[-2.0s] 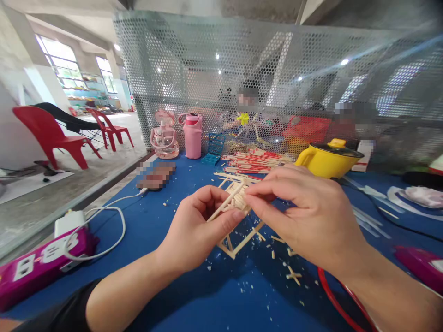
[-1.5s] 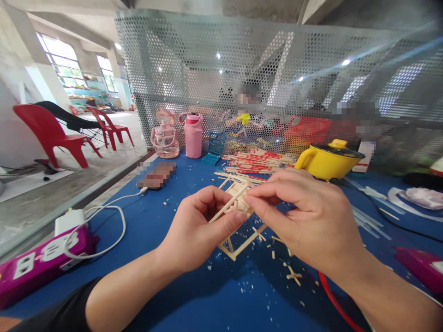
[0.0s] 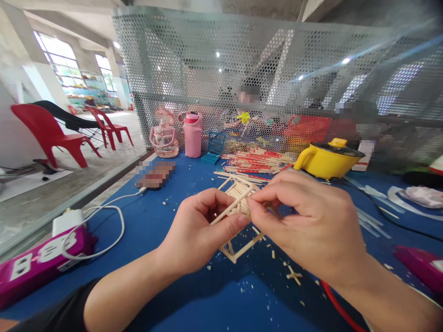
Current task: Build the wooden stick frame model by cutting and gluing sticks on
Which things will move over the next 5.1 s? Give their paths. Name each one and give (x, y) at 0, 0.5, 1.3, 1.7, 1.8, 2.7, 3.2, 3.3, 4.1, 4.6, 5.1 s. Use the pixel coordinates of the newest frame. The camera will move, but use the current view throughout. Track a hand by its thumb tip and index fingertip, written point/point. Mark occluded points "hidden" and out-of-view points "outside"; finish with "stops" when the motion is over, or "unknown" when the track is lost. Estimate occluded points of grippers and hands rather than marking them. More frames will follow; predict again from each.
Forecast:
wooden stick frame model: (237, 216) (237, 216) (236, 215) (236, 215) (236, 215) (232, 219) (234, 225) stops
left hand: (251, 218)/(238, 214) (250, 215)/(238, 212) (250, 213)/(236, 212) (248, 215)/(234, 211) (248, 216)/(234, 212) (242, 197)/(237, 204) (243, 204)/(237, 211) (245, 203)/(239, 211) (249, 211)/(237, 216) (246, 210)/(239, 216) (231, 200)/(235, 215)
right hand: (259, 197)/(255, 207) (256, 196)/(253, 205) (255, 196)/(252, 202) (251, 196)/(249, 198) (251, 195)/(249, 198) (242, 201)/(239, 198) (244, 205)/(244, 205) (247, 206)/(245, 206) (253, 210)/(247, 207) (251, 213)/(244, 209) (250, 211)/(243, 208)

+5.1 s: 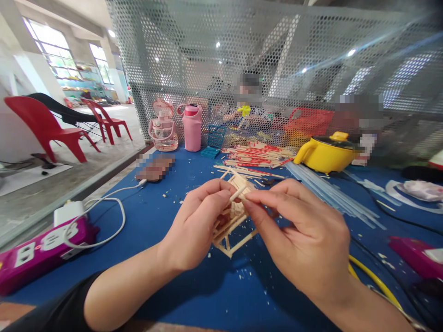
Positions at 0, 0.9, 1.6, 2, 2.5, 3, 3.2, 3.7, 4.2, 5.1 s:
wooden stick frame model: (234, 214) (235, 213) (237, 213) (236, 213) (236, 214) (235, 213) (235, 212) (234, 213) (236, 209) (225, 189)
left hand: (231, 190)/(235, 204) (246, 189)/(237, 204) (250, 197)/(247, 194) (250, 198)/(242, 202) (252, 197)/(242, 201) (247, 196)/(243, 201) (241, 190)/(241, 202) (243, 192)/(241, 202) (239, 185)/(241, 197) (230, 200)/(217, 165)
right hand: (250, 200)/(243, 197) (250, 203)/(244, 200) (251, 203)/(248, 194) (250, 203)/(246, 199) (253, 203)/(249, 197) (252, 199)/(248, 196) (251, 199)/(247, 196) (252, 199)/(249, 199) (255, 204)/(267, 185) (293, 213)/(289, 211)

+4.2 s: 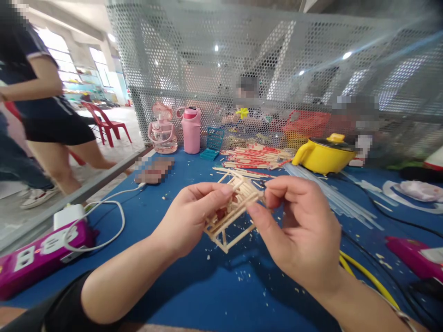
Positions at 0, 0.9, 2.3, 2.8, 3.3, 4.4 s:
wooden stick frame model: (233, 210) (225, 192) (223, 219) (221, 217) (223, 218) (221, 221)
short wooden stick piece: hidden hidden hidden hidden (247, 255) (225, 246)
left hand: (236, 187)/(238, 199) (228, 202)/(215, 167) (240, 255)/(219, 220) (235, 257)/(212, 219) (228, 254)/(202, 214) (229, 251)/(201, 212)
right hand: (252, 205)/(264, 187) (291, 214)/(287, 212) unknown

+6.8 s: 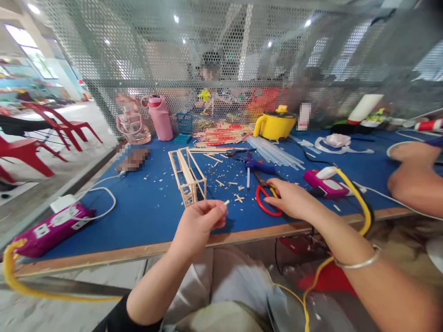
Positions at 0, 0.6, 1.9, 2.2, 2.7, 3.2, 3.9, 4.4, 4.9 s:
red and yellow scissors: (267, 195) (291, 229) hidden (265, 225) (263, 227) (250, 249) (254, 260) (251, 259) (249, 267)
short wooden stick piece: (226, 203) (259, 241) (234, 232) (236, 234) (227, 214) (233, 213) (238, 224) (231, 223) hidden
left hand: (228, 204)/(226, 210) (250, 241)/(256, 248) (236, 240)/(238, 232) (234, 239)/(235, 236) (224, 218)/(228, 228) (231, 212)/(233, 230) (234, 225)/(241, 239) (229, 224)/(230, 238) (232, 228)/(237, 248)
right hand: (267, 197)/(266, 186) (272, 232)/(274, 222) unknown

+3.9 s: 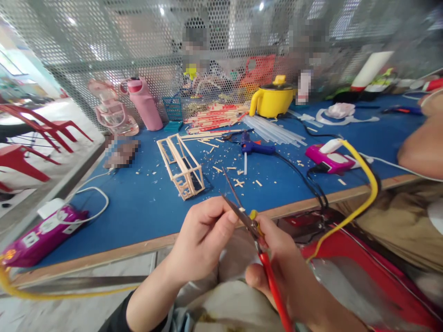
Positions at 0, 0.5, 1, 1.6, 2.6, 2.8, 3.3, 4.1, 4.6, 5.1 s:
red and yellow scissors: (260, 247) (256, 244) (256, 253) (256, 237) (259, 213) (305, 198) (278, 182) (280, 179) stops
short wooden stick piece: (239, 211) (232, 210) hidden hidden hidden (219, 192) (225, 203) hidden hidden (186, 180)
left hand: (236, 213)/(245, 226) (230, 211)/(233, 226) (234, 216)/(241, 235) (233, 200)/(240, 220) (223, 190)/(230, 211) (215, 192)/(226, 204) (219, 203)/(224, 220) (193, 206)/(191, 220) (194, 210)/(192, 221) (190, 185)/(166, 163)
right hand: (234, 260)/(239, 230) (236, 253)/(238, 240) (235, 264)/(242, 247) (249, 246)/(250, 240) (255, 214)/(254, 215) (287, 207)/(299, 208) (274, 182)/(296, 188) (201, 201)/(195, 205) (200, 203)/(199, 209) (193, 179)/(192, 182)

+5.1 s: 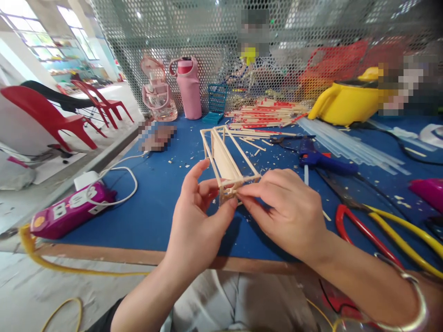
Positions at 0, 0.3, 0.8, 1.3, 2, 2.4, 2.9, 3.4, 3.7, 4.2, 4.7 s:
wooden stick frame model: (228, 164) (229, 164) (228, 164) (230, 163) (228, 150) stops
red and yellow scissors: (367, 221) (367, 221) (367, 221) (367, 221) (367, 221) (367, 221) (367, 221) (374, 256) (384, 302) (379, 241) (351, 233)
short wooden stick piece: (233, 191) (232, 191) (234, 190) (236, 188) (303, 232) (302, 288) (271, 227) (262, 209) (272, 211) (296, 239) (288, 226)
left hand: (239, 200)/(211, 162) (235, 196)/(210, 164) (236, 191)/(214, 165) (235, 196)/(211, 165) (223, 185)/(216, 153) (306, 293)/(305, 308) (274, 233)/(273, 240) (262, 205)/(266, 226) (272, 219)/(274, 220) (286, 244)/(305, 239) (287, 230)/(286, 238)
right hand: (244, 191)/(241, 195) (242, 193)/(239, 196) (240, 192)/(242, 195) (241, 192)/(240, 193) (310, 240)/(311, 243) (321, 291)/(318, 301) (348, 221)/(360, 199) unknown

